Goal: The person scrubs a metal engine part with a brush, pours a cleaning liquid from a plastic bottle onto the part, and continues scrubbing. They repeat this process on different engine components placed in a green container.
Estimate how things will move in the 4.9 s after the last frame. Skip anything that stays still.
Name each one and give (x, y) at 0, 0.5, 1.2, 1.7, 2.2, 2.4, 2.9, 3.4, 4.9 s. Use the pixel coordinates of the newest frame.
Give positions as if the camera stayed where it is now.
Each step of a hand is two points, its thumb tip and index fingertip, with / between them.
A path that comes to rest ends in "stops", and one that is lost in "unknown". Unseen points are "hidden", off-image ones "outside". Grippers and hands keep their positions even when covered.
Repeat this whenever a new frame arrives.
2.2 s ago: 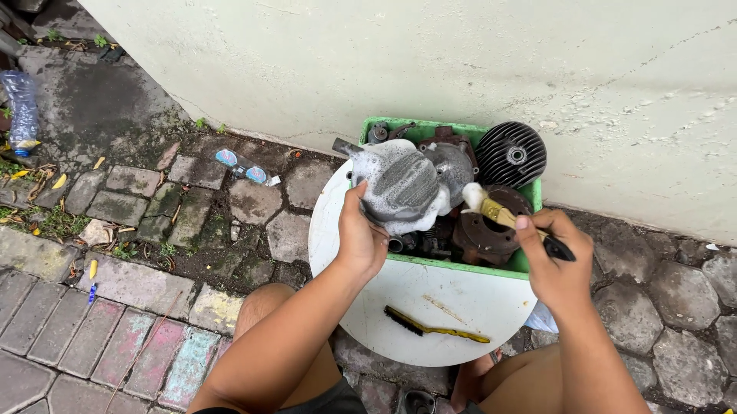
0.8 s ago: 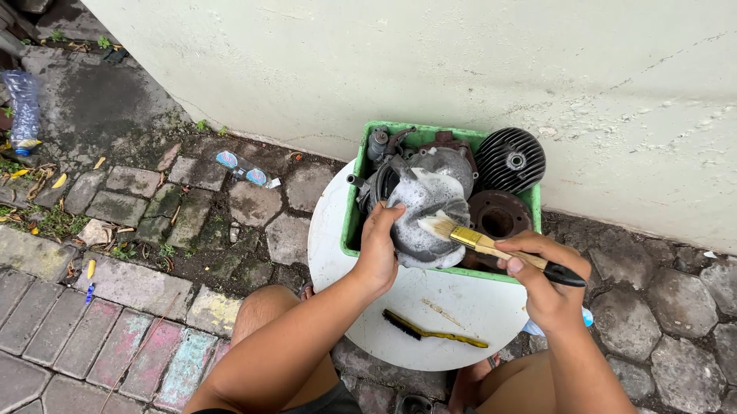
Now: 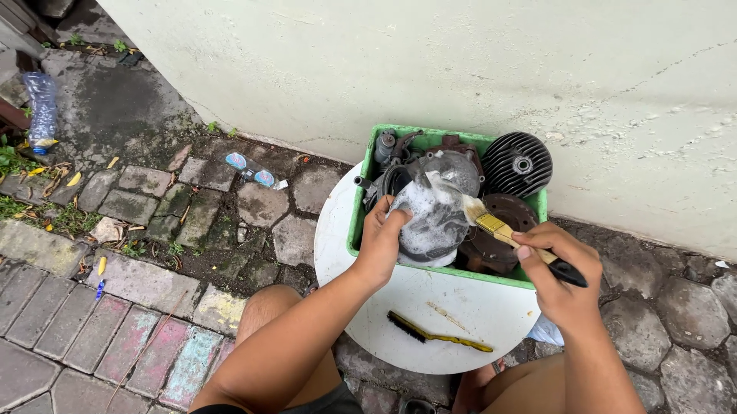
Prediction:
round grey metal engine cover: (431, 220) (436, 220) (431, 215) (422, 204) (414, 195) (411, 190) (398, 187) (419, 210) (419, 201)
paintbrush with black-tipped wooden handle: (519, 241) (485, 256) (483, 271) (520, 250) (484, 260) (491, 251) (498, 236) (468, 244) (498, 250)
left hand: (408, 211)/(406, 211) (404, 211)/(401, 212) (405, 203)/(391, 218) (394, 198)/(386, 196) (382, 189)/(376, 187) (378, 186)/(369, 186) (369, 179)/(350, 185) (394, 201)/(382, 201) (388, 186)/(370, 188)
right hand: (524, 240)/(512, 241) (491, 268)/(485, 259) (486, 280)/(477, 278) (524, 254)/(508, 257) (483, 262)/(470, 267) (490, 255)/(480, 252) (511, 253)/(504, 230) (462, 265)/(459, 252) (495, 260)/(490, 257)

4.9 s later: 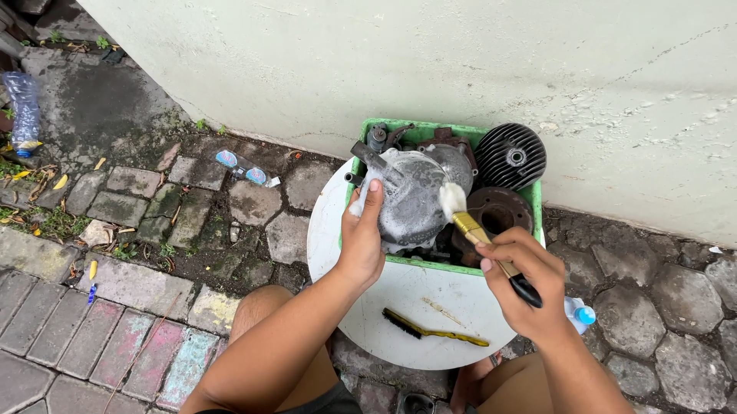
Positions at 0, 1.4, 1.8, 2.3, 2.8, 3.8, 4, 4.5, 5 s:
round grey metal engine cover: (408, 199) (412, 201) (411, 201) (420, 215) (404, 199) (457, 225) (464, 226) (438, 225) (442, 229)
paintbrush with black-tipped wooden handle: (488, 248) (480, 269) (503, 245) (487, 252) (490, 247) (509, 216) (464, 245) (497, 250) (492, 245)
left hand: (374, 186)/(358, 187) (381, 193)/(387, 206) (371, 193)/(365, 189) (374, 197)/(377, 190) (353, 186)/(375, 188) (397, 204)/(394, 197) (413, 214)/(464, 219) (403, 206)/(377, 205) (418, 213)/(412, 200)
right hand: (486, 259)/(480, 256) (486, 279)/(481, 281) (503, 254)/(499, 257) (497, 251)/(485, 249) (500, 243)/(488, 251) (489, 256)/(529, 248) (464, 270)/(456, 279) (507, 265)/(504, 242) (486, 258)/(487, 242)

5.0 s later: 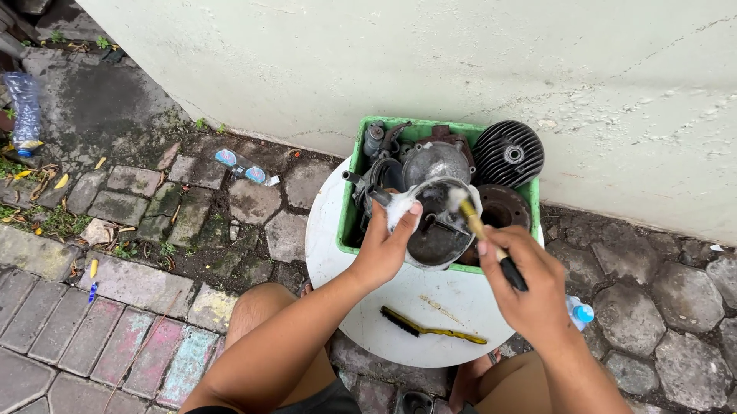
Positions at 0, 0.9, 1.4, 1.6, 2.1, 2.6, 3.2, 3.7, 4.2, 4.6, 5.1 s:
round grey metal engine cover: (438, 223) (441, 228) (446, 238) (439, 248) (437, 241) (425, 225) (435, 226) (442, 230) (436, 232) (438, 225) (437, 226)
paintbrush with black-tipped wooden handle: (486, 238) (479, 248) (544, 220) (536, 226) (474, 256) (491, 243) (480, 237) (453, 274) (477, 265) (469, 262) (467, 249)
left hand: (413, 207)/(408, 194) (407, 215)/(389, 185) (419, 241)/(417, 209) (422, 257)/(421, 220) (420, 249)/(416, 211) (395, 210)/(366, 181) (414, 204)/(372, 179) (405, 199)/(381, 193) (414, 212)/(398, 188) (412, 203)/(399, 194) (410, 205)/(386, 180)
right hand: (480, 251)/(482, 236) (486, 251)/(471, 247) (558, 224)/(552, 219) (534, 224)/(540, 220) (473, 268)/(472, 253) (493, 257)/(490, 250) (473, 240)/(475, 240) (450, 273)/(439, 278) (478, 259)/(477, 279) (469, 262)/(466, 271) (466, 256)/(459, 262)

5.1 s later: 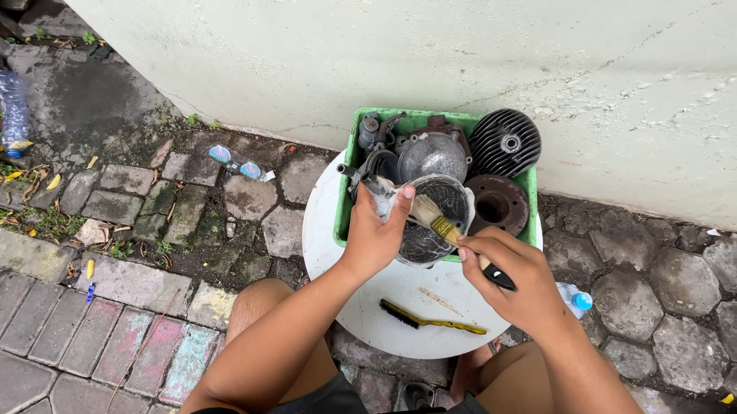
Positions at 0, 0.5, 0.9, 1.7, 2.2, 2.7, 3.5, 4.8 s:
round grey metal engine cover: (432, 219) (427, 217) (422, 217) (426, 213) (417, 205) (425, 218) (442, 235) (426, 210)
paintbrush with black-tipped wooden handle: (463, 241) (471, 239) (478, 229) (530, 207) (471, 231) (453, 253) (482, 238) (440, 260)
left hand: (405, 197)/(379, 173) (402, 193)/(381, 172) (405, 201)/(383, 183) (405, 194)/(387, 179) (382, 197)/(354, 182) (410, 189)/(366, 163) (427, 198)/(393, 178) (393, 180)/(360, 159)
right hand: (461, 248)/(454, 254) (468, 245)/(460, 248) (476, 233)/(469, 234) (543, 199)/(529, 200) (470, 237)/(466, 234) (451, 255)/(445, 260) (477, 234)/(465, 232) (443, 264)/(429, 262)

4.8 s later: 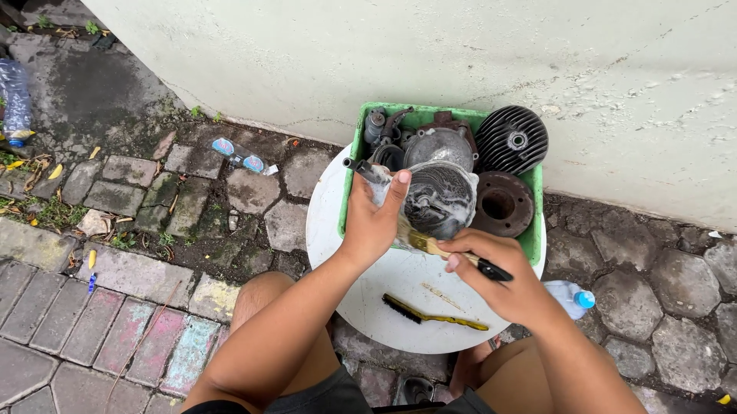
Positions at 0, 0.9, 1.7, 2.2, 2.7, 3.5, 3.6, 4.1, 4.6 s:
round grey metal engine cover: (435, 202) (437, 210) (436, 208) (453, 227) (443, 266) (411, 211) (412, 206) (418, 189) (430, 188)
paintbrush with black-tipped wooden handle: (450, 252) (480, 247) (479, 236) (520, 232) (614, 280) (500, 213) (525, 210) (473, 205) (489, 219)
left hand: (404, 171)/(370, 150) (411, 181)/(397, 179) (404, 179)/(392, 181) (426, 224)/(416, 183) (431, 245)/(441, 224) (401, 196)/(401, 180) (394, 186)/(391, 172) (391, 164)/(356, 150) (403, 168)/(370, 155)
right hand: (453, 255)/(438, 254) (486, 244)/(473, 250) (484, 237)/(472, 233) (537, 234)/(520, 225) (633, 285)/(634, 280) (510, 210)/(501, 210) (532, 203)/(522, 200) (472, 205)/(466, 213) (490, 212)/(483, 218)

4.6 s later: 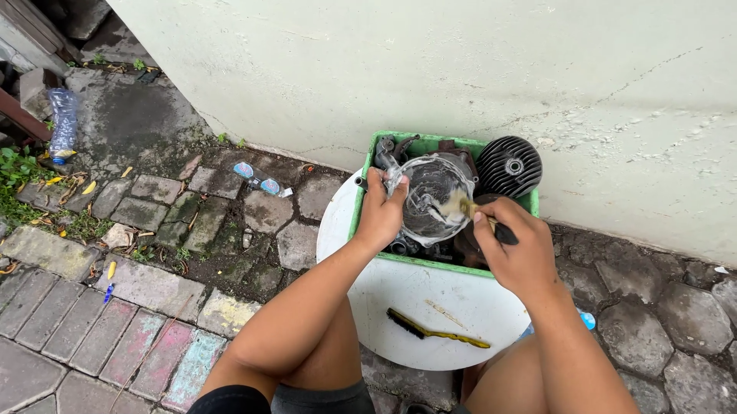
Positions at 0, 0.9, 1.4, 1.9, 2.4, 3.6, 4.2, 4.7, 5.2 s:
round grey metal engine cover: (432, 198) (451, 207) (512, 246) (589, 328) (573, 330) (414, 263) (397, 282) (392, 277) (395, 266)
paintbrush with black-tipped wooden handle: (480, 217) (401, 179) (467, 274) (544, 283) (528, 293) (361, 259) (349, 274) (349, 280) (349, 286)
plastic bottle of blue soapy liquid: (576, 321) (576, 321) (576, 321) (584, 340) (565, 328) (537, 323) (454, 303) (451, 292) (525, 255)
left hand: (408, 178)/(381, 169) (419, 187)/(396, 181) (491, 213)/(460, 191) (580, 306)/(577, 294) (562, 312)/(561, 300) (392, 237)/(380, 234) (379, 255)/(373, 247) (372, 253)/(366, 244) (362, 239)/(354, 233)
right hand: (481, 211)/(475, 217) (466, 204)/(458, 200) (550, 298)/(558, 276) (578, 351)/(617, 322) (557, 328)/(589, 319) (548, 307)/(616, 273) (438, 324)/(480, 264) (425, 324)/(455, 271) (492, 305)/(512, 235)

